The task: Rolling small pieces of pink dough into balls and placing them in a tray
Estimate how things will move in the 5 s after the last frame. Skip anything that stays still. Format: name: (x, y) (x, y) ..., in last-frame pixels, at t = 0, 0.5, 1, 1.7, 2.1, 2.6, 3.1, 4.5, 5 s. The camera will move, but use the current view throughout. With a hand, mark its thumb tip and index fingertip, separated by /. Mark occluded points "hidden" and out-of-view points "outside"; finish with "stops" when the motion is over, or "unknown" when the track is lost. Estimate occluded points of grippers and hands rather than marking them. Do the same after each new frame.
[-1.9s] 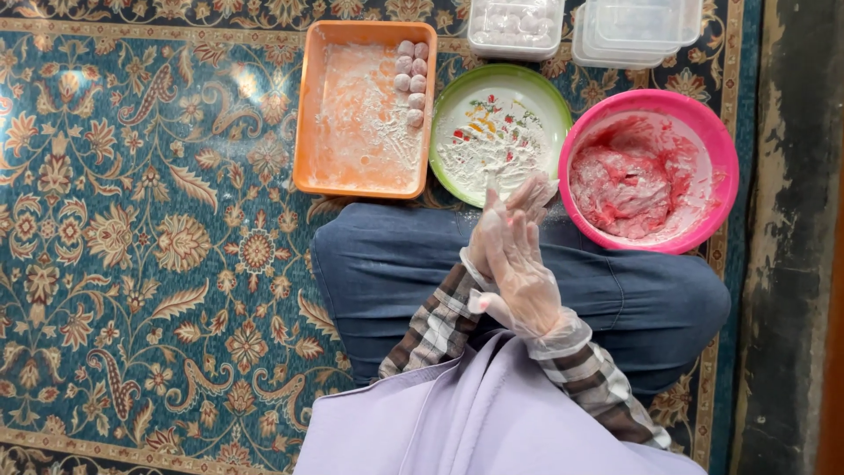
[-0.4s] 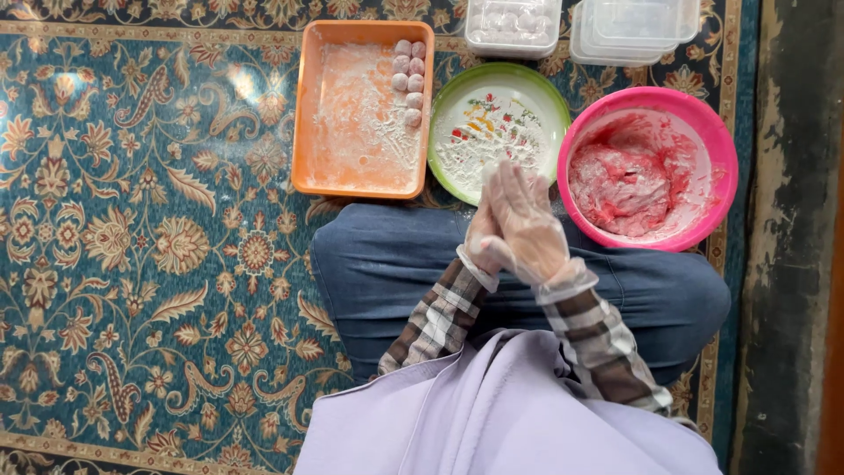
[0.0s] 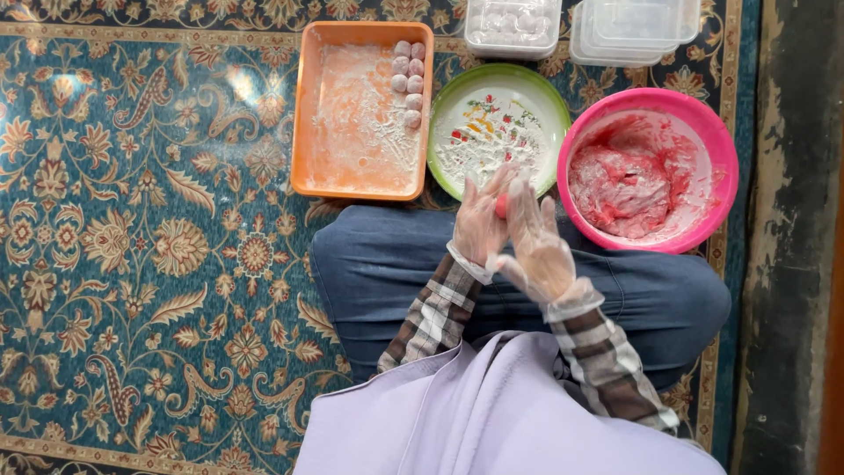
small pink dough ball: (501, 206) (500, 209) (498, 213) (509, 206) (505, 207) (499, 207) (479, 199) hidden hidden
left hand: (469, 172)/(511, 158) (486, 187)/(528, 175) (462, 176)/(501, 161) (473, 190)/(513, 175) (483, 189)/(518, 174) (469, 188)/(507, 172) (479, 179)/(485, 178) (567, 213)/(558, 194) (577, 247)/(568, 245)
right hand: (491, 265)/(509, 192) (472, 261)/(488, 176) (482, 304)/(501, 223) (494, 257)/(521, 188) (466, 298)/(479, 211) (485, 267)/(508, 198) (593, 165)/(573, 138) (597, 157)/(551, 155) (584, 145)/(548, 126)

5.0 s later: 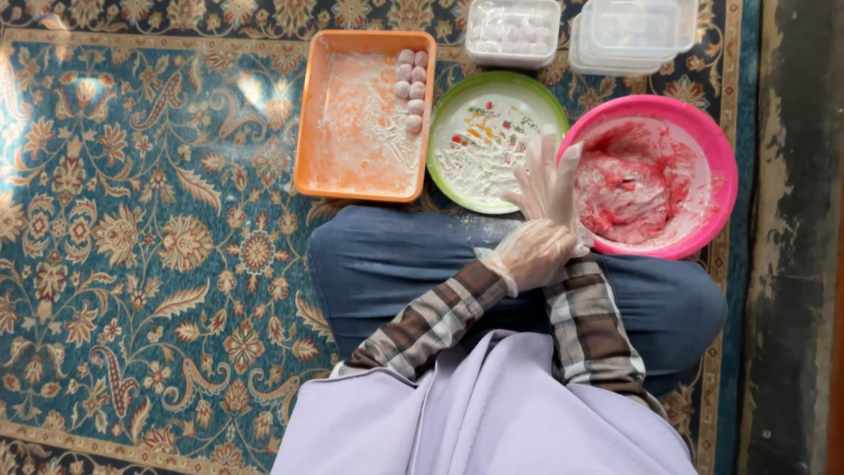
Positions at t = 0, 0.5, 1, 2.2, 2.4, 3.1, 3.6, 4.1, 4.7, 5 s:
small pink dough ball: hidden hidden hidden (534, 174) (524, 173) (490, 167) (492, 164) hidden hidden hidden
left hand: (574, 250)/(565, 247) (549, 242)/(539, 232) (551, 253)/(528, 254) (512, 182)/(510, 179) (547, 163)/(540, 169) (490, 188)/(482, 168) (496, 169)/(497, 163) (501, 178)/(496, 166) (497, 159)/(492, 165) (497, 171)/(492, 173)
right hand: (580, 147)/(545, 129) (632, 166)/(594, 127) (622, 154)/(583, 122) (627, 132)/(624, 113) (630, 126)/(625, 106) (531, 150)/(528, 144) stops

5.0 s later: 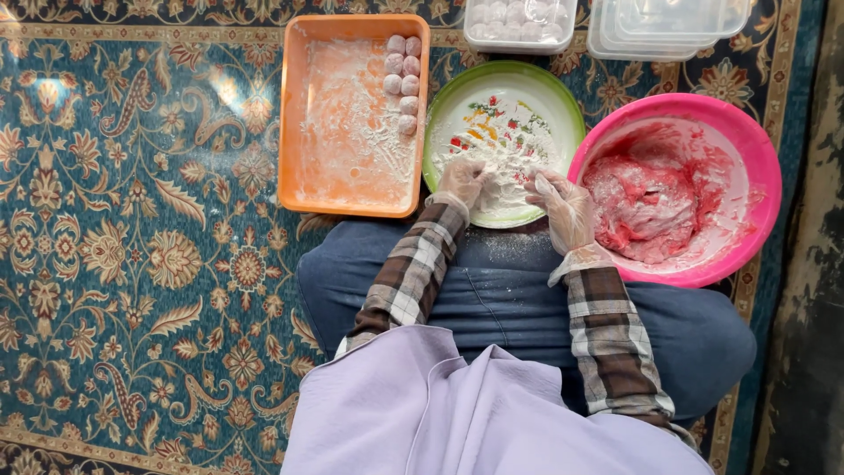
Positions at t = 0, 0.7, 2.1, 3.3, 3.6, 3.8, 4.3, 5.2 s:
small pink dough ball: hidden hidden (491, 179) hidden hidden hidden (389, 115) (400, 102)
left hand: (500, 185)/(496, 186) (500, 186)/(493, 173) (499, 190)/(484, 159) (510, 181)/(510, 172) (499, 180)/(492, 175) (498, 170)/(491, 169) (396, 115)/(395, 118) (471, 134)/(474, 133)

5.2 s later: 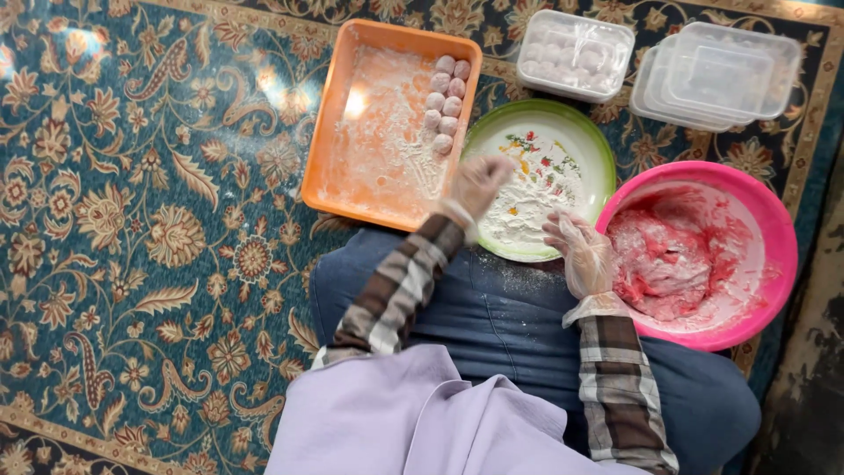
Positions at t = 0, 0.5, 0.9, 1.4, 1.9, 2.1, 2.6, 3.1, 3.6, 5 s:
left hand: (514, 167)/(516, 166) (568, 238)/(569, 236) (579, 295)/(581, 291) (557, 262)/(556, 260) (615, 244)/(610, 237) (611, 233)/(603, 221) (605, 231)/(598, 231) (607, 241)/(601, 241) (635, 249)/(635, 249) (626, 235)/(623, 229)
right hand: (560, 219)/(557, 209) (556, 252)/(547, 243) (601, 294)/(587, 284) (720, 296)/(707, 302) (683, 288)/(652, 287) (643, 275)/(643, 273) (671, 265)/(660, 260) (661, 263)/(651, 251) (620, 262)/(638, 251) (624, 262)/(640, 252)

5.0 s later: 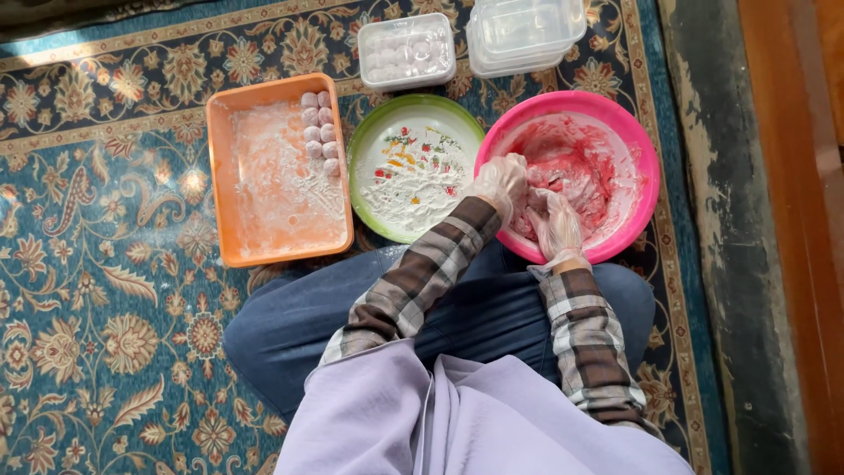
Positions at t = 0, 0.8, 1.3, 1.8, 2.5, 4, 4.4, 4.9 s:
left hand: (517, 184)/(513, 181) (524, 197)/(513, 206) (514, 206)/(504, 211) (515, 193)/(501, 196) (539, 197)/(539, 158) (540, 201)/(524, 178) (535, 216)/(540, 189) (536, 215)/(535, 202)
right hand: (524, 209)/(534, 195) (524, 209)/(532, 195) (521, 202)/(529, 188) (519, 202)/(528, 186) (522, 199)/(533, 185) (537, 188)/(537, 191) (552, 180)/(529, 190) (554, 178)/(544, 204)

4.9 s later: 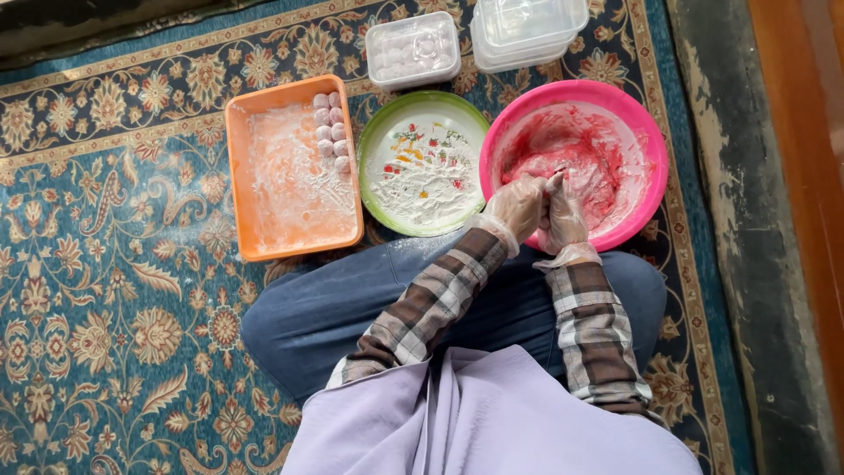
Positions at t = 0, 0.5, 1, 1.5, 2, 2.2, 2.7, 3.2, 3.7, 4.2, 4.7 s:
small piece of pink dough: (531, 188) (527, 187) (524, 191) (528, 189) (502, 169) (519, 174) (533, 184) (469, 201) (428, 215) (420, 205) (418, 222)
left hand: (544, 206)/(544, 193) (532, 191)/(528, 192) (534, 193)/(526, 192) (538, 191)/(532, 183) (513, 173)/(504, 167) (517, 181)/(520, 182) (558, 200)/(547, 174) (498, 222)/(480, 185) (459, 233)/(437, 202) (422, 211)/(423, 195) (439, 225)/(434, 210)
right hand: (560, 166)/(551, 193) (539, 175)/(543, 192) (540, 181)/(549, 187) (552, 178)/(555, 188) (584, 169)/(584, 173) (567, 174)/(568, 177) (536, 188)/(540, 188) (485, 216)/(491, 232) (453, 226)/(459, 238) (439, 211)/(444, 218) (407, 218)/(417, 216)

